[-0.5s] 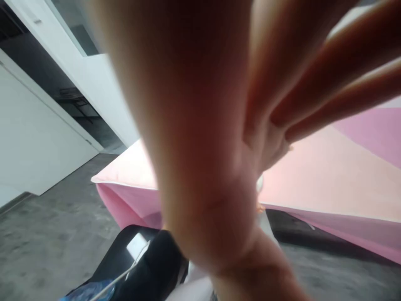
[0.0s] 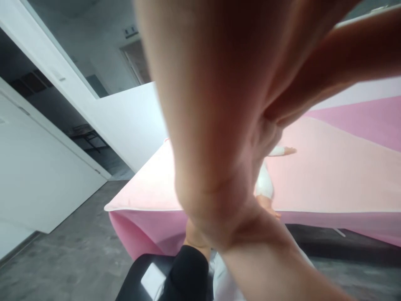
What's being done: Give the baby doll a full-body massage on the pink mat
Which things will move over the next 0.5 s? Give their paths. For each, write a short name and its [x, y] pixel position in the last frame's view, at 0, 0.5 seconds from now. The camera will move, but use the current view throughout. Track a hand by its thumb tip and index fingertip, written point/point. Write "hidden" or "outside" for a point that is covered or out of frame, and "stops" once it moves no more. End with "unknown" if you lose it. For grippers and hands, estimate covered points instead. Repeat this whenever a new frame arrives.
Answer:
right hand: [253, 236]/[253, 242] [250, 230]/[250, 233]

